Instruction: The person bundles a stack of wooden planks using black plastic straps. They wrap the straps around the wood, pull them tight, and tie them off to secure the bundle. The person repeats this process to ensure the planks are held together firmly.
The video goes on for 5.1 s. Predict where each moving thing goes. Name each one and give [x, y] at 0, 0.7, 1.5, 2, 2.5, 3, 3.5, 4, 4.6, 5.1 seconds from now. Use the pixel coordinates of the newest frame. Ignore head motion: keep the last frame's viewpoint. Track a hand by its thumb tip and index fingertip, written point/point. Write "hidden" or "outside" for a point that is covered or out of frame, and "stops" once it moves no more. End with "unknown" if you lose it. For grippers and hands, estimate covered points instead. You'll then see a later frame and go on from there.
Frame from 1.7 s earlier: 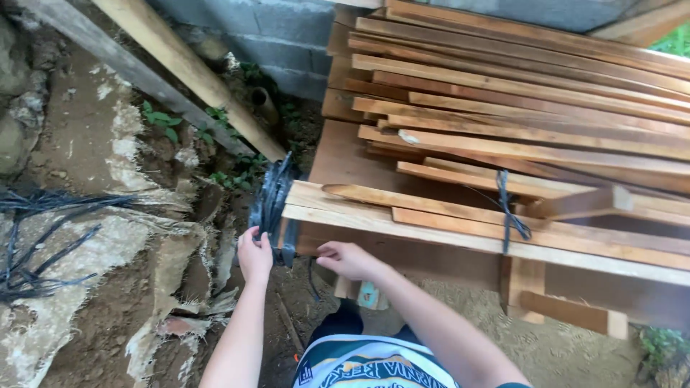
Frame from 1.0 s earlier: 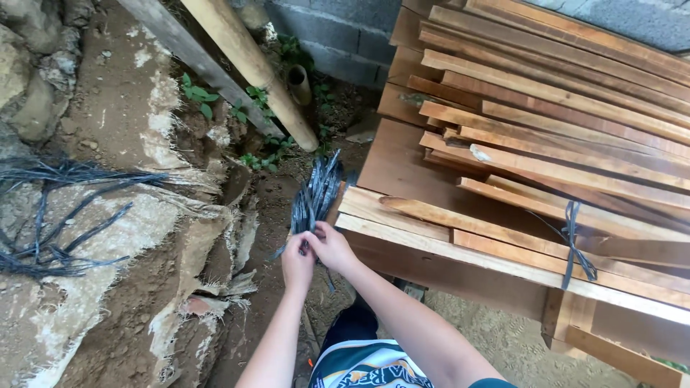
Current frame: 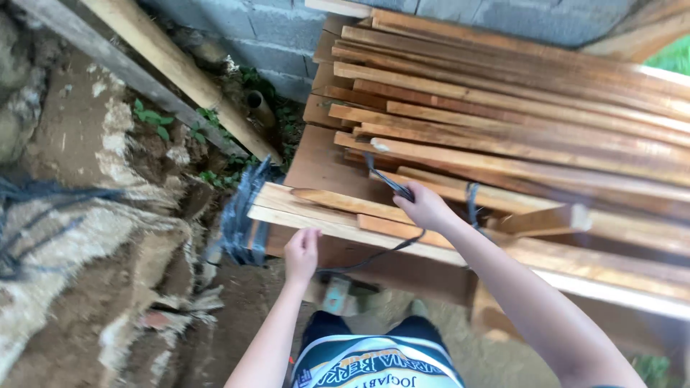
black plastic strap: [415, 237] [545, 307] [651, 340] [684, 347] [684, 342] [656, 337] [668, 341] [683, 354] [624, 371] [604, 354]
left hand: [313, 228]/[321, 231] [500, 267]/[493, 262] [678, 311]/[649, 266] [649, 334]/[637, 271] [651, 329]/[643, 271] [661, 332]/[663, 276] [638, 323]/[660, 276] [641, 324]/[661, 274] [656, 275]/[636, 274] [651, 271]/[620, 273]
right hand: [394, 202]/[398, 195] [541, 265]/[536, 272] [651, 332]/[639, 339] outside/[660, 322] outside/[667, 310] [683, 301]/[646, 308] outside/[657, 308] outside/[658, 310] [631, 370]/[623, 373] [610, 321]/[601, 316]

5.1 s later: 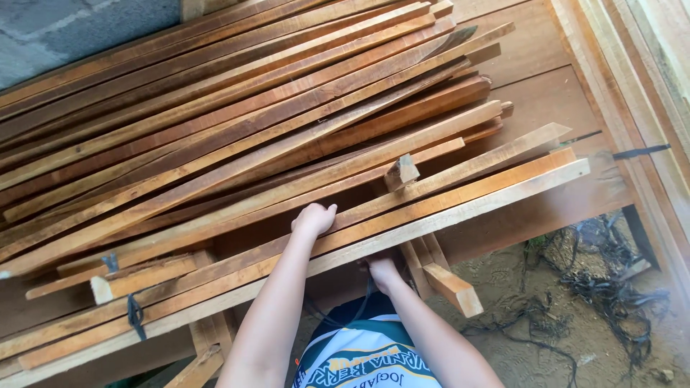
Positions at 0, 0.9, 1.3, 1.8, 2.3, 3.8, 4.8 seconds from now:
black plastic strap: [368, 289] [363, 252] [367, 265] [351, 218] [340, 202] stops
left hand: [333, 207]/[328, 218] [356, 200]/[352, 209] [340, 195]/[348, 203] [339, 192]/[346, 200] [332, 188]/[339, 198] [342, 202]/[345, 201] [343, 192]/[344, 204]
right hand: [362, 255]/[361, 252] [357, 268]/[361, 281] [376, 269]/[352, 255] [328, 155]/[336, 175] [342, 221]/[343, 215] [353, 203]/[349, 192] [349, 200]/[344, 214]

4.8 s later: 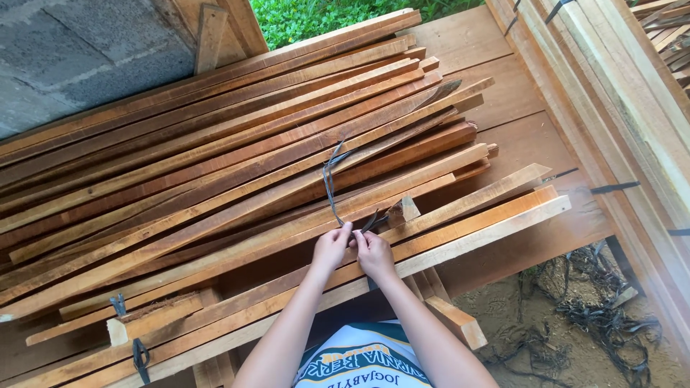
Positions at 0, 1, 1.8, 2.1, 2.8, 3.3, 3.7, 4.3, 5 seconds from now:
black plastic strap: [351, 234] [355, 236] [350, 242] [349, 242] [353, 246] [355, 249] [352, 245] [350, 253] [354, 239]
bundle of long wooden planks: [231, 325] [231, 325] [231, 325] [231, 325] [231, 325] [231, 325] [231, 325] [232, 320] [246, 312]
left hand: [351, 226]/[351, 236] [353, 233]/[356, 241] [350, 231]/[354, 238] [346, 229]/[349, 238] [337, 222]/[344, 230] [350, 229]/[358, 240] [343, 221]/[352, 231] [347, 227]/[346, 234] [350, 224]/[352, 237]
right hand: [357, 234]/[352, 247] [361, 229]/[355, 232] [356, 256]/[346, 255] [354, 250]/[352, 237] [362, 267]/[359, 266] [366, 266]/[358, 263] [363, 249]/[360, 248] [362, 269]/[355, 265] [357, 258]/[356, 253]

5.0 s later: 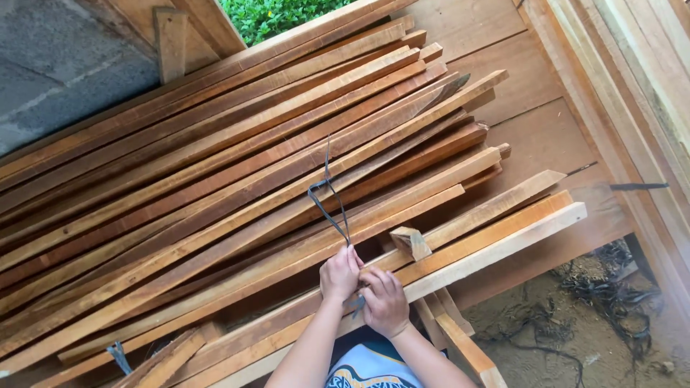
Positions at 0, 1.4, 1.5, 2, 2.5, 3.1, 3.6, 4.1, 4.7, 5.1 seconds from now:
black plastic strap: [357, 269] [356, 274] [356, 275] [361, 284] [365, 281] [364, 279] [366, 285] [364, 287] [364, 282] [359, 266]
left hand: [351, 250]/[355, 264] [346, 250]/[355, 264] [347, 256]/[352, 270] [354, 263]/[360, 276] [356, 250]/[364, 258] [358, 255]/[364, 260] [368, 279]/[368, 291] [359, 257]/[367, 265] [357, 257]/[364, 262] [352, 253]/[357, 262]
right hand: [361, 293]/[360, 288] [366, 295]/[364, 284] [365, 296]/[363, 283] [372, 307]/[375, 311] [371, 310]/[372, 315] [374, 312]/[371, 302] [373, 312]/[369, 309] [375, 303]/[375, 312] [373, 317]/[369, 309] [370, 273]/[365, 279]

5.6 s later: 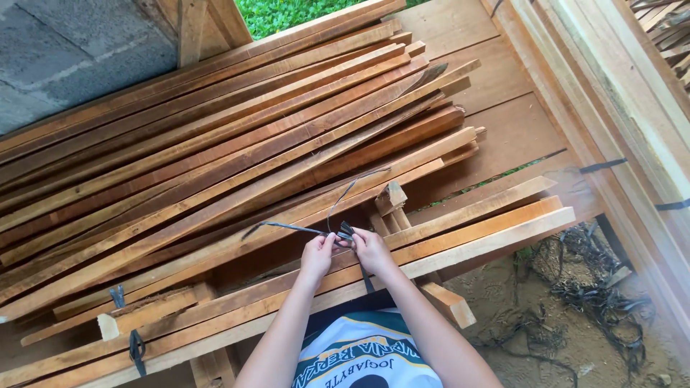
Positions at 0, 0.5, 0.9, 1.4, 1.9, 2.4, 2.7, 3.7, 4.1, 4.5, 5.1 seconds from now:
black plastic strap: [343, 236] [343, 236] [353, 236] [353, 238] [351, 238] [353, 237] [355, 237] [356, 244] stops
left hand: [334, 234]/[342, 237] [340, 234]/[344, 239] [351, 249]/[360, 243] [338, 248]/[340, 246] [347, 251]/[350, 246] [350, 246]/[352, 243] stops
right hand: [352, 237]/[346, 230] [346, 241]/[344, 244] [349, 239]/[347, 251] [349, 242]/[344, 247] [348, 240]/[350, 247] [353, 247]/[346, 239] [357, 246]/[352, 242] [358, 252]/[355, 250] [358, 250]/[356, 243] [359, 250]/[351, 245] [351, 244]/[344, 237]

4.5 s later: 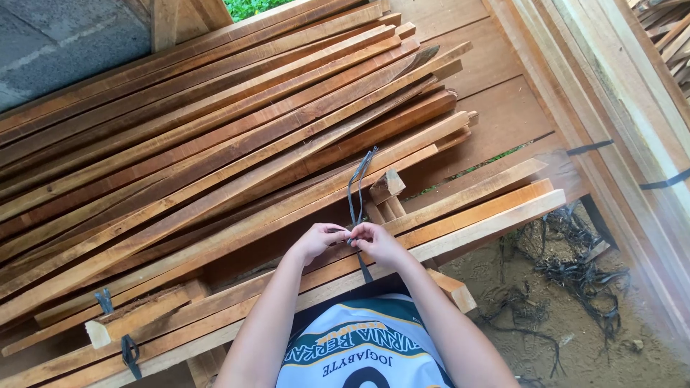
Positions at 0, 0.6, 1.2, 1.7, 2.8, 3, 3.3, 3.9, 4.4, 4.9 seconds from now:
black plastic strap: [351, 237] [351, 235] [352, 234] [353, 237] [358, 249] [358, 251] [359, 250] [357, 246] [357, 237] [357, 238]
left hand: [348, 236]/[349, 232] [346, 234]/[347, 231] [348, 234]/[348, 232] [349, 235]/[350, 231] [346, 230]/[346, 228] [346, 232]/[345, 230] [345, 220]/[336, 235] [356, 230]/[355, 233] [346, 215]/[348, 223] [345, 213]/[348, 217]
right hand: [358, 242]/[350, 237] [350, 237]/[343, 230] [354, 238]/[353, 224] [339, 248]/[348, 230] [364, 264]/[369, 266] [364, 266]/[369, 268] [362, 261]/[365, 263] [361, 254]/[359, 255] [368, 241]/[363, 243] [363, 249]/[359, 258]

